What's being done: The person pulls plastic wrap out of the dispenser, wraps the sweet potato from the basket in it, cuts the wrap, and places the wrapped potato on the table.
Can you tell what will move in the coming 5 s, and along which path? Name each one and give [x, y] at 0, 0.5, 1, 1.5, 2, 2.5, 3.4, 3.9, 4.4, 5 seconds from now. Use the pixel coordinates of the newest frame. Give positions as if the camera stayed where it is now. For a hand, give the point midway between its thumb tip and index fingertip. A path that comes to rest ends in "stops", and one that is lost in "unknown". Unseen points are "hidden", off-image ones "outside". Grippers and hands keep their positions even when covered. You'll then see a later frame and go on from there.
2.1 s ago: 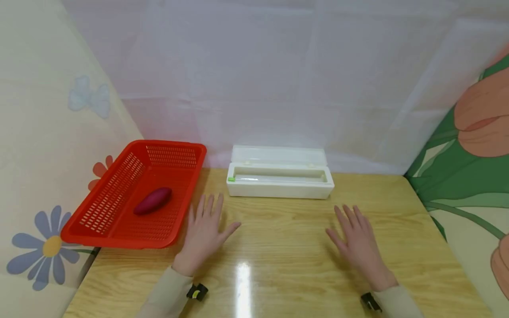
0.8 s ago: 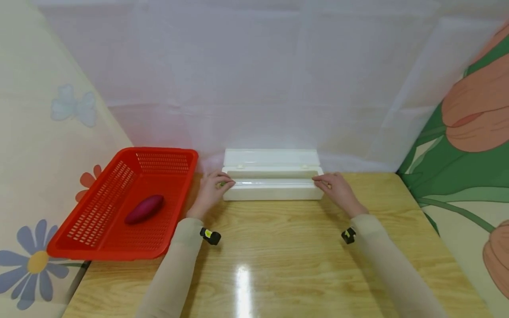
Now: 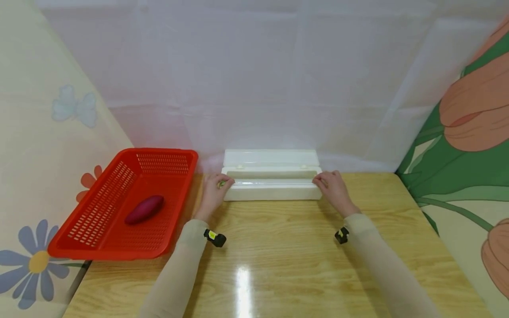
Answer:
clear plastic wrap sheet: [273, 183] [273, 181] [275, 179] [276, 181] [277, 184] [278, 192] [278, 221] [276, 231] stops
left hand: [225, 180] [224, 175] [220, 174] [217, 177] [214, 183] [208, 196] [210, 252] [219, 275] [223, 280] [221, 282]
right hand: [305, 181] [308, 178] [313, 177] [322, 178] [330, 186] [337, 196] [336, 248] [323, 268] [314, 271] [313, 268]

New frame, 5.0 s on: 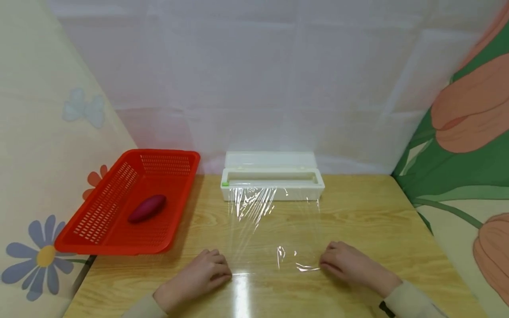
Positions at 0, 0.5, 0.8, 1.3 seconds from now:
left hand: [222, 278] [224, 276] [223, 277] [203, 233]

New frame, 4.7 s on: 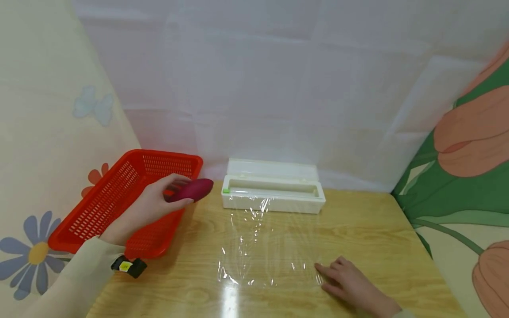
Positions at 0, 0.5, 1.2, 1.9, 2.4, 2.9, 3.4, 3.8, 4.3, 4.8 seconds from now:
purple sweet potato: [190, 192] [236, 225] [274, 262] [276, 264] [275, 264] [275, 264] [276, 263] [277, 262] [277, 260] [277, 254]
clear plastic wrap sheet: [272, 244] [272, 244] [272, 244] [272, 244] [272, 244] [273, 240] [273, 235] [274, 234] stops
left hand: [184, 191] [228, 227] [267, 262] [265, 261] [260, 259] [256, 259] [269, 256] [273, 259] [272, 262] [271, 253]
right hand: [308, 277] [309, 276] [308, 275] [308, 275] [300, 277] [287, 287] [286, 281] [287, 274] [288, 266] [287, 258]

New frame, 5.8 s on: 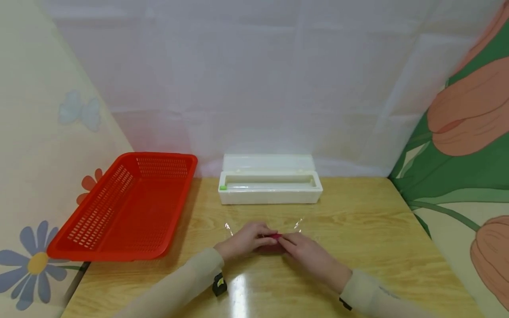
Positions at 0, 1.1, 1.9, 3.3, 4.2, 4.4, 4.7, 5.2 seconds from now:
purple sweet potato: [273, 240] [273, 238] [274, 233] [272, 227] [272, 218] [272, 215] [271, 211] [272, 209]
clear plastic wrap sheet: [270, 218] [271, 220] [271, 216] [272, 215] [273, 210] [273, 207] stops
left hand: [270, 238] [250, 242] [263, 238] [256, 230] [254, 218] [254, 216] [255, 212] [255, 211]
right hand: [273, 245] [273, 241] [273, 237] [276, 225] [276, 220] [275, 219] [276, 212] [276, 211]

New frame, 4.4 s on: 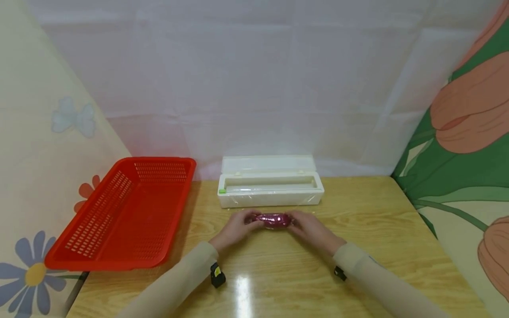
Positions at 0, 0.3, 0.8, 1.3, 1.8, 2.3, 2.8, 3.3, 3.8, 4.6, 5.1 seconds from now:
clear plastic wrap sheet: [272, 213] [271, 210] [272, 209] [271, 210] [271, 215] [245, 214] stops
green slide cutter: [222, 191] [222, 191] [222, 191] [222, 191] [222, 191] [222, 191] [222, 191] [223, 190] [227, 191] [238, 191] [248, 190]
left hand: [255, 219] [256, 215] [256, 214] [254, 214] [252, 216] [220, 200] [217, 191] stops
right hand: [276, 222] [277, 215] [277, 214] [278, 213] [276, 215] [267, 201] [226, 190] [212, 192] [219, 193] [229, 193] [240, 193]

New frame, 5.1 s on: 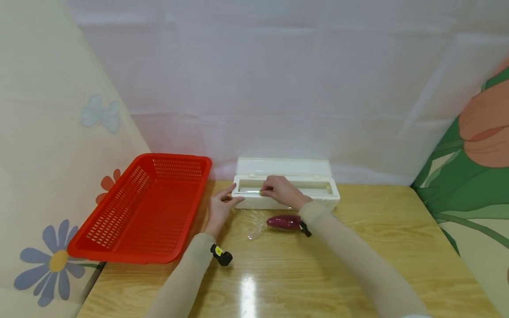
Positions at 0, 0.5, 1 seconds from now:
green slide cutter: [262, 193] [292, 194] [322, 194]
right hand: [253, 194] [281, 195] [313, 196]

